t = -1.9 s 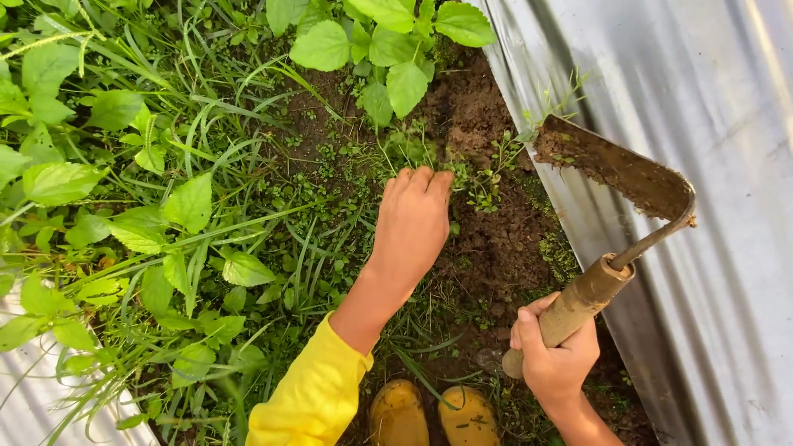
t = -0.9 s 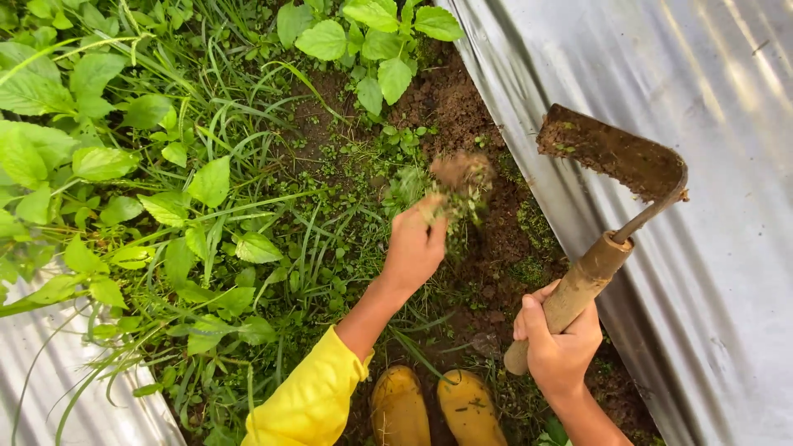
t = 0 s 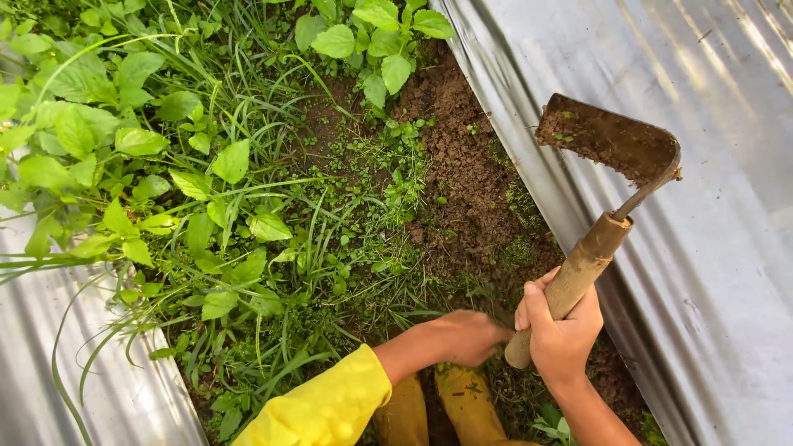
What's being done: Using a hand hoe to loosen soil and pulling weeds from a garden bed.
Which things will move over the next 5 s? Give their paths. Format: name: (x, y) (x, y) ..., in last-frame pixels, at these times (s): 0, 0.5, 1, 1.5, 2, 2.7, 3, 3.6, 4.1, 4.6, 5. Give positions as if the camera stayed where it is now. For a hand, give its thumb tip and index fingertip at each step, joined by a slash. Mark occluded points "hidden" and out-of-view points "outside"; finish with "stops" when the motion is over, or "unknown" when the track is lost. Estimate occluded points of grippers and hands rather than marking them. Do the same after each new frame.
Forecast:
hand hoe with wooden handle: (615, 222) (553, 212) (522, 202) (451, 184) (436, 184) (437, 266) (449, 217) (435, 270) (442, 280) (466, 314) (429, 268)
left hand: (492, 351)/(505, 345) (422, 180)/(416, 153) (402, 199)/(416, 183) (400, 262)/(407, 263) (368, 268)/(362, 283) (387, 268)/(400, 246) (403, 299)/(414, 274) (404, 308)/(415, 292) (413, 334)/(427, 316) (421, 360)/(446, 347) (431, 358)/(437, 349)
right hand: (531, 283)/(543, 285) (504, 283)/(514, 286) (485, 270)/(493, 271) (432, 252)/(449, 245) (427, 253)/(439, 244) (438, 330)/(444, 322) (438, 270)/(441, 275) (432, 300)/(442, 329) (445, 323)/(460, 340) (481, 370)/(495, 380) (435, 314)/(444, 330)

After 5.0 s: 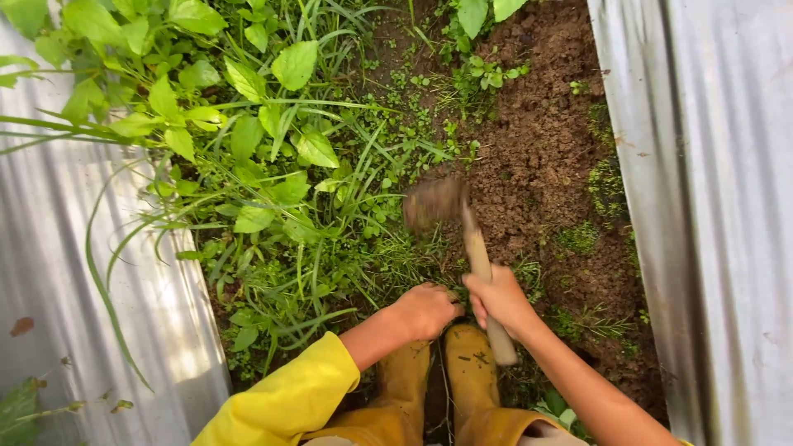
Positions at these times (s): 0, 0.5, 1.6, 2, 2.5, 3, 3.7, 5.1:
hand hoe with wooden handle: (472, 232) (476, 262) (559, 384) (548, 339) (506, 209) (491, 247) (512, 251) (521, 248)
left hand: (446, 321)/(453, 314) (434, 316)/(442, 305) (483, 374)/(511, 381) (484, 366)/(508, 369) (474, 372)/(504, 366) (473, 345)/(487, 344) (453, 269)/(440, 256) (479, 328)/(484, 314)
right hand: (467, 281)/(473, 298) (486, 314)/(495, 329) (556, 445)/outside (551, 406)/(573, 409) (498, 266)/(505, 276) (500, 293)/(505, 300) (534, 312)/(546, 299) (543, 320)/(554, 300)

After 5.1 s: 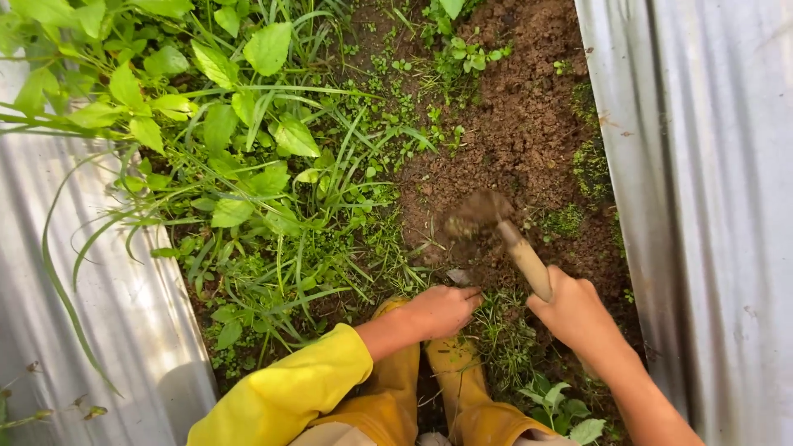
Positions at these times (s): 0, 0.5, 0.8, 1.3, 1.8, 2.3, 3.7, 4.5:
hand hoe with wooden handle: (511, 234) (490, 212) (495, 242) (547, 274) (542, 276) (553, 273) (433, 67) (424, 146)
left hand: (471, 316)/(475, 302) (448, 276)/(452, 264) (441, 242)/(464, 212) (493, 265)/(526, 248) (489, 273)/(522, 261) (474, 290)/(520, 283) (374, 211)/(369, 190) (382, 235)/(382, 212)
right hand: (533, 306)/(544, 286) (496, 281)/(496, 288) (496, 312)/(506, 317) (532, 347)/(545, 355) (530, 351)/(544, 357) (532, 347)/(547, 357) (413, 141)/(417, 153) (417, 208)/(417, 204)

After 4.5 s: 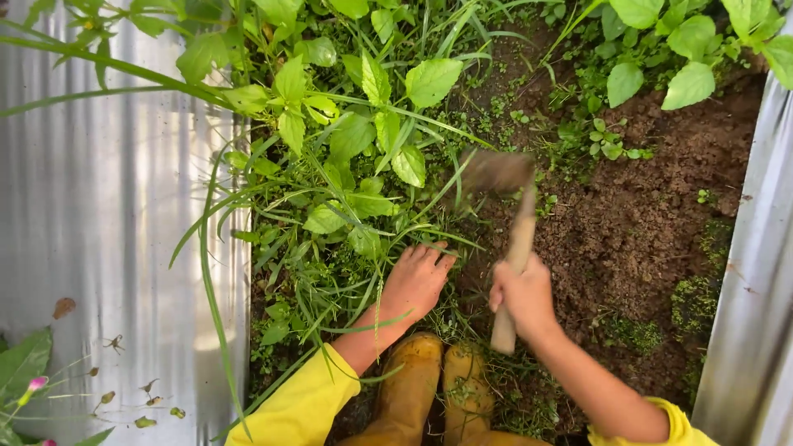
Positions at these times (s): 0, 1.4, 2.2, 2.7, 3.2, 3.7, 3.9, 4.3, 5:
hand hoe with wooden handle: (525, 213) (468, 309) (494, 323) (497, 291) (498, 288) (501, 294) (500, 278) (490, 298) (530, 343)
left hand: (442, 275)/(450, 253) (423, 321)/(430, 311) (430, 348)/(455, 337) (442, 360)/(462, 353) (450, 366)/(464, 360) (439, 366)/(470, 355) (458, 365)/(465, 357) (442, 348)/(463, 343) (478, 359)/(479, 349)
right hand: (497, 270)/(497, 266) (476, 370)/(472, 362) (510, 394)/(508, 382) (507, 349)/(506, 344) (507, 354)/(507, 341) (509, 361)/(508, 346) (506, 350)/(508, 332) (504, 362)/(502, 356) (541, 419)/(549, 415)

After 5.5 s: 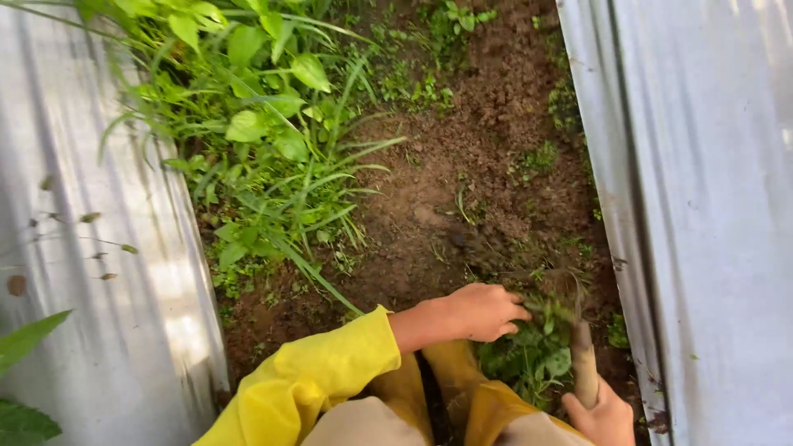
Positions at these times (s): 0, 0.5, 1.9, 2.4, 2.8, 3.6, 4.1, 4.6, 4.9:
hand hoe with wooden handle: (581, 334) (521, 179) (435, 200) (435, 200) (435, 200) (435, 200) (430, 195) (423, 159) (392, 175)
left hand: (515, 330)/(531, 317) (474, 266)/(469, 260) (402, 161)/(397, 167) (431, 229)/(432, 217) (469, 254)/(467, 240) (580, 384)/(607, 378) (445, 245)/(446, 235) (345, 179)/(338, 168) (362, 201)/(366, 190)
right hand: (567, 396)/(576, 394) (502, 253)/(505, 253) (293, 419)/(304, 426) (450, 118)/(449, 128) (430, 117)/(433, 124) (426, 118)/(425, 126) (419, 241)/(436, 229) (425, 190)/(442, 195) (387, 203)/(396, 212)

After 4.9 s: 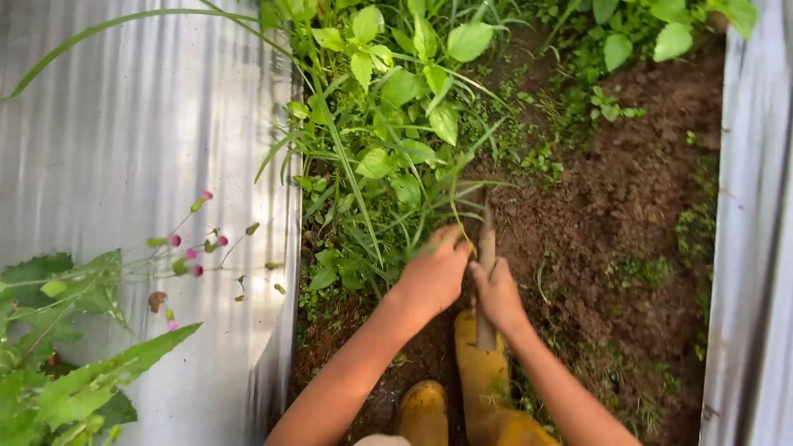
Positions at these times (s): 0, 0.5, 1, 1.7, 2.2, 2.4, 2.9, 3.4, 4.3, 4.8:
hand hoe with wooden handle: (487, 233) (456, 233) (460, 243) (479, 196) (451, 256) (457, 253) (452, 281) (499, 205) (466, 231) (462, 243)
left hand: (462, 260)/(467, 249) (418, 245)/(442, 201) (408, 280)/(413, 255) (423, 300)/(415, 275) (419, 304)/(413, 282) (409, 301)/(415, 280) (415, 297)/(432, 272) (402, 308)/(409, 296) (394, 346)/(396, 345) (392, 352)/(396, 358)
right hand: (478, 262)/(482, 271) (460, 231)/(458, 235) (453, 274)/(463, 282) (457, 246)/(463, 250) (452, 280)/(452, 284) (456, 295)/(463, 304) (452, 322)/(461, 326) (479, 252)/(481, 258) (470, 289)/(475, 291) (473, 298)/(478, 299)

